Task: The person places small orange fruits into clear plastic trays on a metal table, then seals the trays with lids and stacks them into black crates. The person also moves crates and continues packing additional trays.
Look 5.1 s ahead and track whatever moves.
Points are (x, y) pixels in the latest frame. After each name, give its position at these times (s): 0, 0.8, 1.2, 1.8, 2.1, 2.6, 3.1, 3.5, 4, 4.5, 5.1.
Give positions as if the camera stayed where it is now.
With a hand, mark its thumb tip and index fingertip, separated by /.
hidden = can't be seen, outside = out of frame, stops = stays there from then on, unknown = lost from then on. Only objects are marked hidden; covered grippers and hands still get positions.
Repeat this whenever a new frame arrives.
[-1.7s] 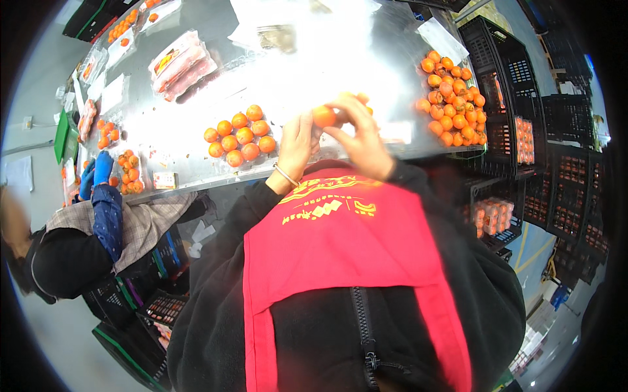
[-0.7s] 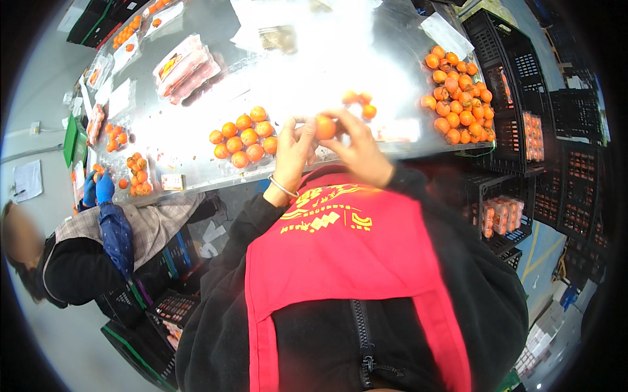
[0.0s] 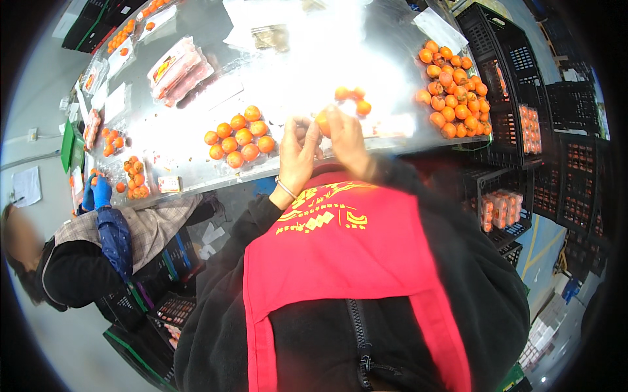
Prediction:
small orange fruit: (325, 122) (313, 122) (290, 136) (217, 168) (220, 170) (222, 170) (222, 170) (222, 170) (222, 170) (222, 170) (217, 177)
clear tray of orange fruits: (238, 137) (238, 137) (238, 137) (238, 137) (238, 137) (238, 137) (238, 137) (238, 137) (238, 137) (232, 155) (232, 154)
red and white label card: hidden hidden hidden (386, 126) (378, 122) (237, 139) (242, 151) stops
clear lidded fruit box: hidden hidden hidden hidden hidden hidden hidden (258, 15) outside (220, 105) (214, 105)
left hand: (315, 125)/(312, 126) (316, 128)/(308, 117) (304, 130)/(306, 134) (226, 166)/(217, 157) (226, 173)/(217, 162) (224, 180)/(215, 173) (210, 169)/(209, 164) (206, 171)/(205, 167) (218, 170)/(217, 164) (218, 174)/(215, 166) (230, 185)/(230, 181)
right hand: (326, 110)/(324, 115) (310, 132)/(314, 111) (391, 129)/(394, 110) (408, 135)/(403, 114) (391, 126)/(390, 104) (249, 147)/(237, 128) (275, 62)/(269, 51) (243, 50)/(244, 39) outside (220, 124)/(220, 117) (225, 87)/(222, 78)

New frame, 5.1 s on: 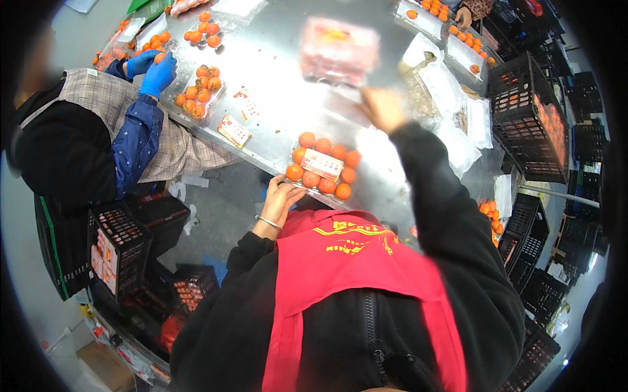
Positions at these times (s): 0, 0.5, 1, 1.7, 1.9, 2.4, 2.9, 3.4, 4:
small orange fruit: (294, 172) (303, 155) (306, 147) hidden hidden hidden hidden hidden hidden
clear tray of orange fruits: (323, 167) (330, 148) (328, 139) hidden hidden hidden hidden hidden hidden
red and white label card: (322, 165) (328, 141) hidden hidden hidden hidden hidden hidden hidden
clear lidded fruit box: (339, 110) (335, 122) (331, 127) (330, 131) (330, 130) (330, 85) (337, 45) (336, 47) (267, 186)
packed fruit box with label: (339, 42) (339, 42) (339, 42) (339, 42) (339, 42) (339, 42) (339, 42) (334, 60) hidden
left hand: (290, 183)/(286, 176) (301, 162)/(297, 159) (315, 149)/(316, 147) (315, 141)/(312, 148) (316, 147)/(312, 153) (306, 116)/(307, 119) (306, 59)/(309, 68) (313, 29)/(323, 46) (242, 225)/(219, 208)
right hand: (360, 106)/(366, 99) (346, 130)/(353, 126) (328, 141)/(341, 121) (352, 166)/(351, 161) (352, 153)/(349, 150) (352, 118)/(349, 119) (391, 61)/(398, 65) (364, 33)/(351, 41) (281, 147)/(266, 144)

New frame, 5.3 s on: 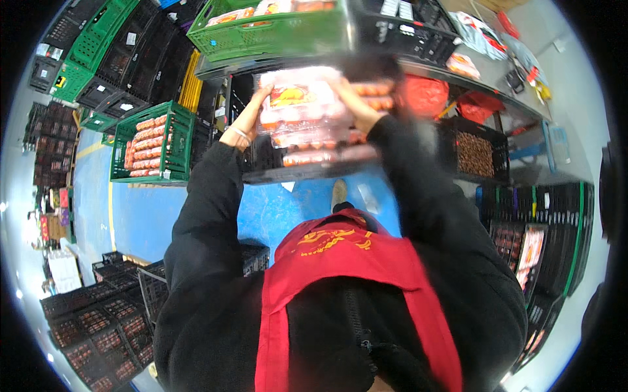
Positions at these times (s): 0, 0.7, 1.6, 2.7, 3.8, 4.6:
clear lidded fruit box: (299, 96) (305, 118) (305, 100) hidden hidden hidden
packed fruit box with label: hidden hidden hidden outside (176, 363) (186, 379)
left hand: (269, 84)/(285, 89) (288, 102)/(291, 127) (287, 131)/(290, 129) outside outside outside
right hand: (333, 81)/(344, 81) (328, 100)/(330, 116) (362, 224)/(367, 217) (321, 379)/(319, 376) (191, 336)/(179, 342) (180, 349)/(174, 351)

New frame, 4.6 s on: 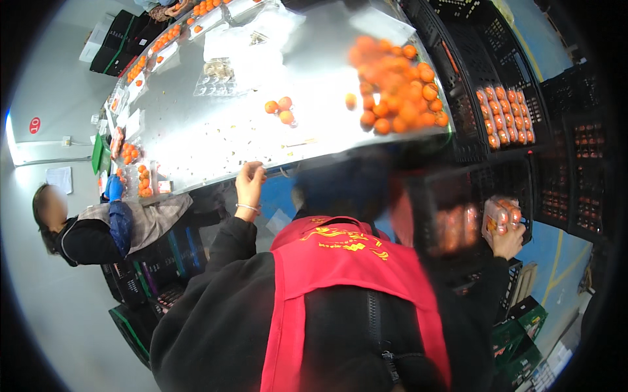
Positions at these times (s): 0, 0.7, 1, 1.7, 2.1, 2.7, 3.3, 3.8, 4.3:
packed fruit box with label: (501, 220) (179, 148) (194, 143) (193, 141) (197, 136) (205, 147) (208, 136) (227, 125) (225, 123)
small orange fruit: (285, 103) (285, 103) (285, 103) (285, 103) (285, 103) (285, 103) (285, 103) (285, 103) (299, 83)
left hand: (262, 168)/(262, 164) (193, 141)/(207, 133) (196, 136)/(198, 134) (212, 155)/(222, 156) (195, 148)/(217, 145) (212, 121)/(213, 110) (198, 141)/(203, 136) (215, 128)/(219, 126) (198, 124)/(194, 118)
right hand: (496, 231)/(507, 223) (218, 142)/(229, 128) (220, 123)/(235, 118) (219, 117)/(218, 107) (204, 128)/(211, 119) (260, 126)/(262, 121) (306, 89)/(308, 87) (331, 75)/(334, 70) (318, 91)/(318, 82)

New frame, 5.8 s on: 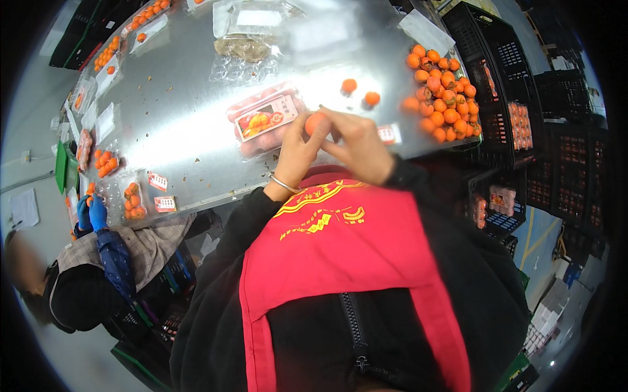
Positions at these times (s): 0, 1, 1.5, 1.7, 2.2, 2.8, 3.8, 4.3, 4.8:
small orange fruit: (316, 124) (456, 112) hidden hidden hidden hidden hidden hidden hidden
small orange fruit: (372, 99) (372, 99) (372, 99) (368, 97) (356, 113) (447, 61) hidden hidden hidden
small orange fruit: (348, 86) (348, 86) (348, 86) (348, 86) (348, 86) (348, 86) (351, 80) (335, 126) (338, 122)
left hand: (316, 116)/(325, 124) (295, 111)/(308, 116) (293, 117)/(307, 121) (297, 119)/(311, 125) (326, 120)/(347, 122) (313, 122)/(333, 129) (314, 122)/(328, 122) (320, 110)/(336, 126) (329, 122)/(323, 119)
right hand: (319, 141)/(319, 115) (444, 109)/(459, 104) (384, 104)/(389, 90) (368, 104)/(369, 87) (358, 122)/(355, 105) (439, 64)/(449, 61) (351, 88)/(354, 78) (337, 139)/(341, 113) (333, 135)/(334, 110)

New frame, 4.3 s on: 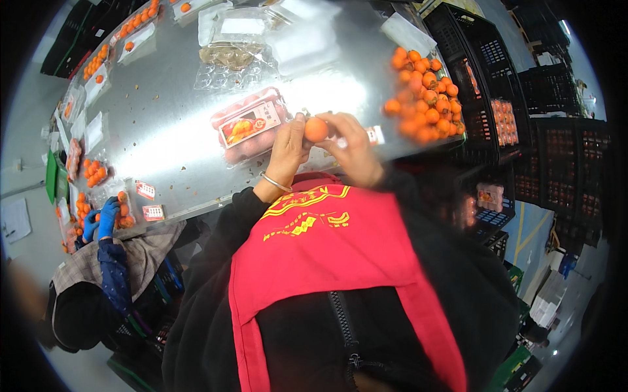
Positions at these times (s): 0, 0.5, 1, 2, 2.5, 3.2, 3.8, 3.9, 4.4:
packed fruit box with label: (250, 125) (250, 125) (250, 125) (250, 125) (250, 125) (251, 130) (253, 128) (255, 127) (257, 142)
small orange fruit: (316, 129) (319, 125) (318, 128) (335, 85) (334, 91) stops
left hand: (301, 114)/(317, 130) (310, 126)/(304, 124) (311, 139)/(312, 130) (289, 153)/(288, 138) (281, 152)/(286, 147) (286, 143)/(280, 141) (286, 147)/(289, 143) (287, 151)/(293, 149) (215, 162)/(222, 157)
right hand: (318, 143)/(321, 116) (314, 139)/(315, 115) (325, 124)/(311, 127) (334, 93)/(335, 78) (303, 123)/(305, 120) (282, 138)/(282, 141) (264, 76)/(254, 71) (269, 81)/(258, 73) (287, 126)/(271, 119)

